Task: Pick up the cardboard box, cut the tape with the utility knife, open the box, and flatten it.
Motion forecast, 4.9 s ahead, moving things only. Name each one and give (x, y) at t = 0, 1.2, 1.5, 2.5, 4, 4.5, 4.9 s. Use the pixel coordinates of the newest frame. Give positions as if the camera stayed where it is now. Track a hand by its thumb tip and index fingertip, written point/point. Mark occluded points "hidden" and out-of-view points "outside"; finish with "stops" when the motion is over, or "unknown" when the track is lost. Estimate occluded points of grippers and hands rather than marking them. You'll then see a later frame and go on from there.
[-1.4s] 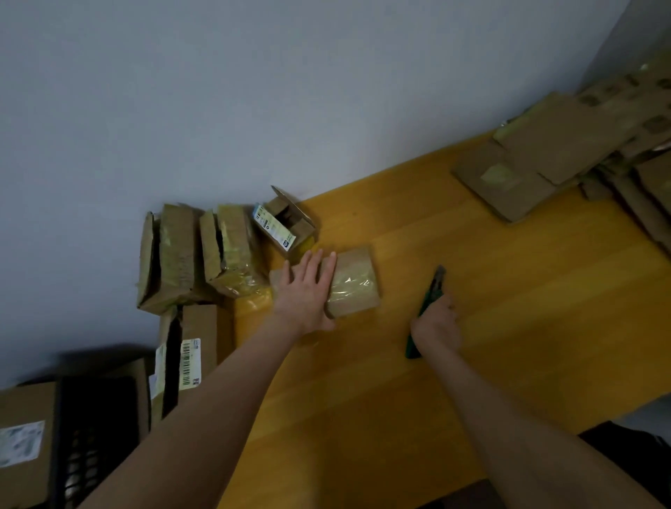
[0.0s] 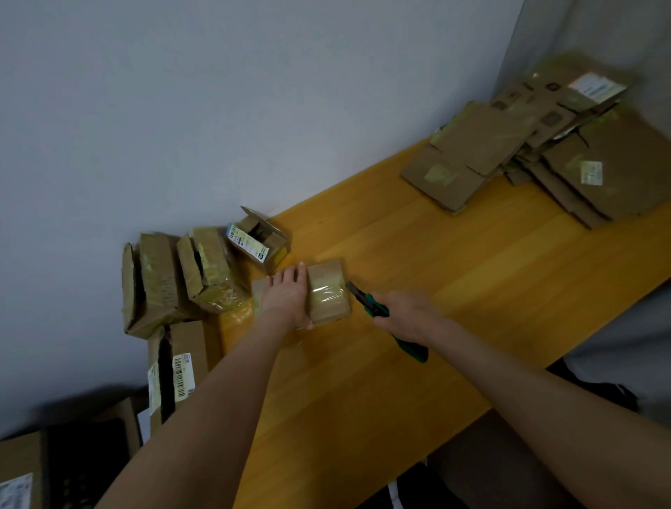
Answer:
medium taped cardboard box with black logo: (302, 294) (313, 294) (332, 286) (311, 287) (313, 307) (309, 297) (314, 296)
green utility knife: (388, 320) (358, 299) (374, 293) (390, 318) (339, 285) (353, 293) (348, 296)
left hand: (311, 325)/(301, 258) (333, 295)/(284, 283) (345, 321)/(311, 264) (319, 318)/(307, 252) (306, 298)/(286, 299) (300, 299)/(288, 292) (307, 294)/(281, 281)
right hand: (374, 313)/(377, 307) (354, 286)/(351, 299) (370, 282)/(368, 295) (378, 307)/(372, 282) (335, 271)/(335, 281) (345, 287)/(348, 265) (344, 289)/(341, 255)

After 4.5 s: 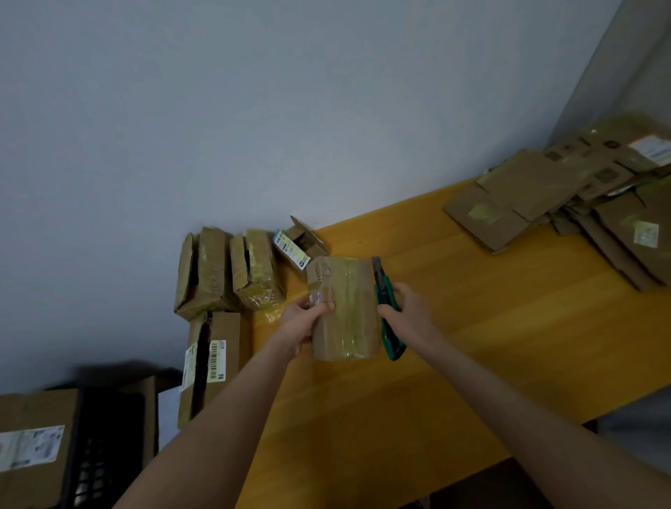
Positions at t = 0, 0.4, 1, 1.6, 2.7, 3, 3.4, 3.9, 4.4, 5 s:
medium taped cardboard box with black logo: (343, 309) (347, 308) (349, 305) (351, 292) (342, 314) (337, 318) (344, 297) (345, 296) (345, 284) (344, 285)
green utility knife: (388, 310) (385, 311) (386, 312) (384, 323) (408, 329) (409, 349) stops
left hand: (335, 308)/(323, 300) (342, 305)/(318, 289) (344, 300)/(321, 288) (344, 290)/(319, 271) (327, 306)/(312, 295) (329, 313)/(305, 291) (347, 299)/(319, 266) (340, 299)/(315, 262) (350, 282)/(311, 251) (333, 300)/(301, 262)
right hand: (379, 303)/(385, 285) (379, 305)/(380, 273) (377, 303)/(379, 282) (373, 313)/(373, 300) (403, 329)/(412, 313) (366, 312)/(384, 303) (339, 294)/(360, 284) (364, 293)/(366, 285) (358, 287)/(366, 279) (376, 298)/(372, 301)

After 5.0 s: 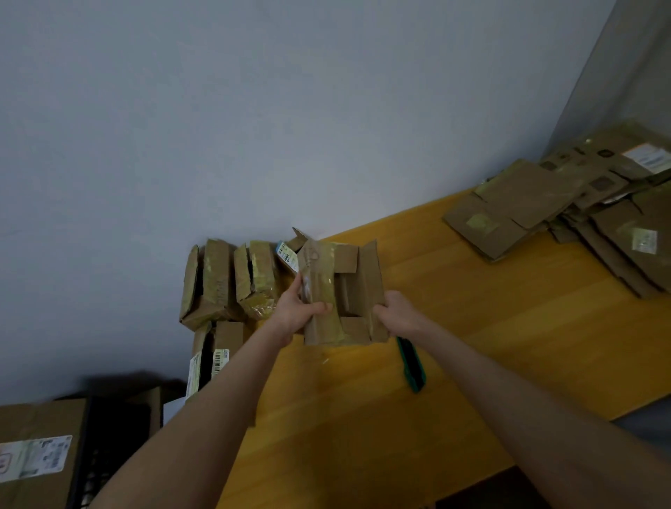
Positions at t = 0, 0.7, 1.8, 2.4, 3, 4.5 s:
medium taped cardboard box with black logo: (344, 294) (342, 290) (341, 285) (363, 278) (355, 280) (341, 276)
left hand: (333, 309)/(302, 272) (314, 282)/(309, 285) (306, 256)/(277, 228) (283, 249)/(308, 261) (321, 269)/(315, 240) (318, 290)/(295, 278)
right hand: (375, 306)/(372, 309) (371, 302)/(366, 308) (398, 255)/(394, 270) (429, 255)/(418, 257) (394, 273)/(391, 272) (396, 274)/(391, 281)

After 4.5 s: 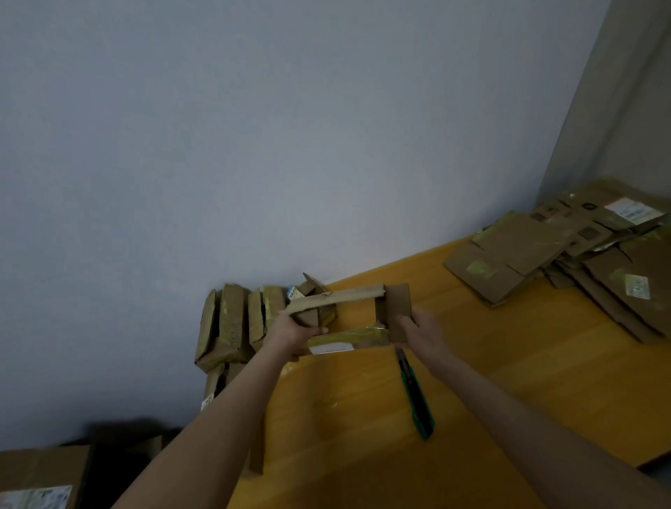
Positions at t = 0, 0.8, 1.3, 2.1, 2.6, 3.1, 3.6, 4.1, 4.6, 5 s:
medium taped cardboard box with black logo: (349, 319) (375, 324) (332, 345) (361, 402) (368, 413) (370, 414) (365, 402) (406, 383) (538, 355) (576, 304)
left hand: (328, 332)/(306, 321) (306, 332)/(319, 323) (284, 342)/(273, 336) (313, 391)/(289, 369) (355, 399)/(344, 375) (354, 399)/(343, 375) (330, 396)/(300, 374) (360, 359)/(328, 356) (523, 332)/(491, 337) (573, 273)/(535, 279)
right hand: (400, 318)/(396, 324) (425, 303)/(420, 320) (391, 344)/(395, 338) (369, 385)/(376, 350) (357, 395)/(362, 365) (357, 396)/(364, 369) (387, 397)/(404, 359) (453, 363)/(467, 345) (657, 331)/(659, 306) (670, 272)/outside

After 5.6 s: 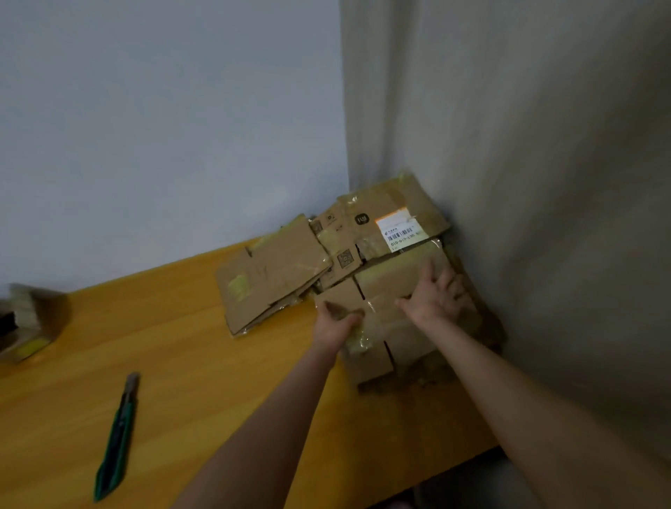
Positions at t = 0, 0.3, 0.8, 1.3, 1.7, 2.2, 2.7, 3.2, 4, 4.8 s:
green utility knife: (117, 437) (117, 437) (117, 437) (117, 437) (117, 437) (117, 437) (117, 437) (117, 437) (117, 437) (68, 443)
small cardboard box with white label: (21, 323) (21, 323) (21, 323) (21, 323) (21, 323) (21, 323) (30, 330) (42, 366) (28, 404) (21, 426)
left hand: (360, 316)/(334, 306) (347, 333)/(317, 310) (229, 402)/(203, 361) outside outside outside outside outside/(9, 350) outside outside
right hand: (396, 298)/(432, 255) (384, 316)/(402, 275) (287, 365)/(277, 319) (56, 506)/(55, 449) outside outside/(5, 341) (18, 337)/(34, 344) (6, 380)/(38, 364) outside/(38, 391) (54, 441)/(77, 441)

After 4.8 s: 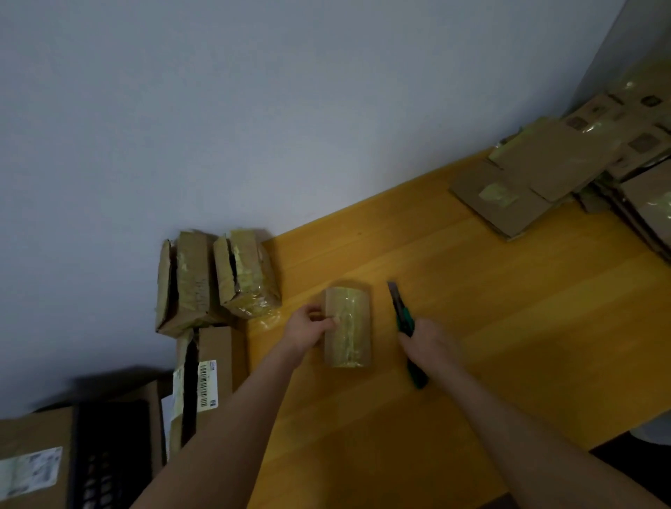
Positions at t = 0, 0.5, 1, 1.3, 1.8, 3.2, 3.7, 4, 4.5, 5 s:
green utility knife: (407, 334) (376, 341) (364, 341) (365, 341) (369, 347) (371, 350) (374, 362) (376, 374) (376, 304) (378, 314)
small cardboard box with white label: (347, 325) (336, 312) (333, 313) (332, 312) (333, 312) (337, 315) (339, 312) (326, 306) (332, 303) (328, 314)
left hand: (338, 321)/(326, 311) (325, 310)/(312, 295) (326, 311)/(312, 297) (325, 311)/(313, 298) (323, 311)/(311, 297) (328, 312)/(313, 300) (328, 311)/(317, 297) (315, 308)/(300, 301) (323, 315)/(293, 309) (333, 341)/(341, 281)
right hand: (400, 330)/(411, 333) (360, 330)/(369, 298) (349, 328)/(348, 294) (353, 327)/(354, 313) (349, 336)/(359, 329) (354, 338)/(354, 309) (358, 352)/(363, 341) (361, 365)/(362, 347) (372, 300)/(373, 303) (374, 307)/(376, 309)

